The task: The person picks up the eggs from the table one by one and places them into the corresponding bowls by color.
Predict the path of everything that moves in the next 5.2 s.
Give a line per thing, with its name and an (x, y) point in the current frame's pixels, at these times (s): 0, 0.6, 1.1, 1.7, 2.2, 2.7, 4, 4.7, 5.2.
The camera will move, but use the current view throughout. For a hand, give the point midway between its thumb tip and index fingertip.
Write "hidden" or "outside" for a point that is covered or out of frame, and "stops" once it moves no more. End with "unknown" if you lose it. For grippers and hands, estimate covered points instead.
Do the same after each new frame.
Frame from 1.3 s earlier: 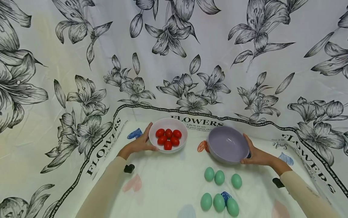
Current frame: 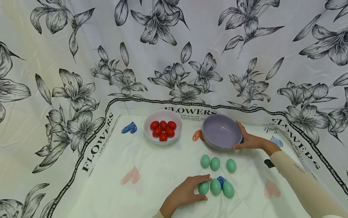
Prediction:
green egg: (203, 187) (202, 185) (201, 177) (217, 127) (216, 124) (218, 128) (227, 130) stops
left hand: (206, 189) (204, 187) (202, 178) (216, 129) (215, 126) (214, 129) (217, 125) (204, 159) (205, 163)

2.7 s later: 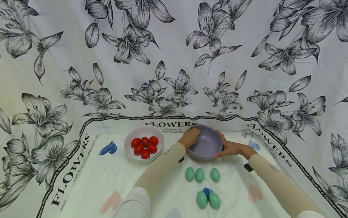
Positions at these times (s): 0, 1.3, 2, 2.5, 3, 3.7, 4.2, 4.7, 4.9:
green egg: (190, 174) (190, 174) (190, 174) (189, 174) (191, 175) (195, 147) (197, 134) (197, 138) (196, 139)
left hand: (195, 138) (196, 135) (187, 171) (188, 175) (190, 175) (194, 148) (196, 135) (194, 140) (192, 140)

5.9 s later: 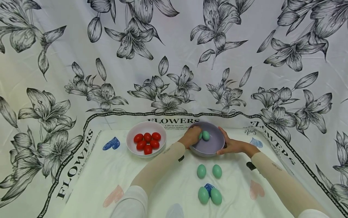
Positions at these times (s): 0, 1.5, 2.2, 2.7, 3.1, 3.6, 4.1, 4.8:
green egg: (201, 171) (201, 171) (201, 171) (202, 172) (208, 159) (216, 136) (215, 134) (213, 138)
left hand: (196, 138) (202, 171) (201, 173) (202, 173) (206, 161) (216, 137) (215, 136) (210, 141)

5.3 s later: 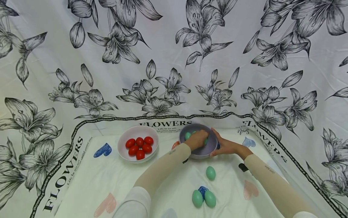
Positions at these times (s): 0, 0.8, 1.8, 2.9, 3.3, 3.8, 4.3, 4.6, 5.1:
green egg: (197, 199) (197, 199) (197, 199) (197, 200) (195, 192) (188, 162) (197, 147) (201, 146) (205, 149)
left hand: (202, 143) (202, 130) (195, 184) (198, 201) (196, 191) (188, 162) (197, 147) (202, 146) (205, 150)

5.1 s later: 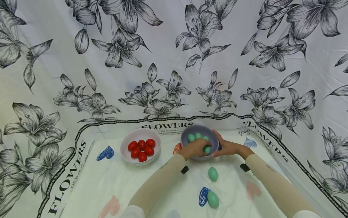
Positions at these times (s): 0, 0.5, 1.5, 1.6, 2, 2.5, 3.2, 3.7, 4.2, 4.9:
green egg: (207, 150) (209, 149) (207, 147) (207, 146) (196, 149) stops
left hand: (207, 151) (208, 153) (208, 150) (208, 148) (204, 142) (200, 145) (213, 173) (212, 174) (213, 175) (213, 168)

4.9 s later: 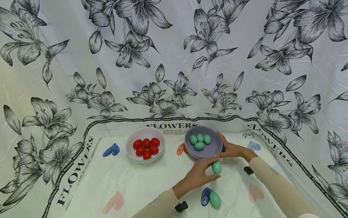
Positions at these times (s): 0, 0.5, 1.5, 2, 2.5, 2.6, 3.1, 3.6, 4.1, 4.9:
green egg: (216, 168) (209, 144) (210, 147) (210, 149) (209, 149) stops
left hand: (217, 168) (208, 144) (210, 148) (208, 149) (207, 149) (207, 148) (209, 140) (203, 160) (212, 190) (215, 200)

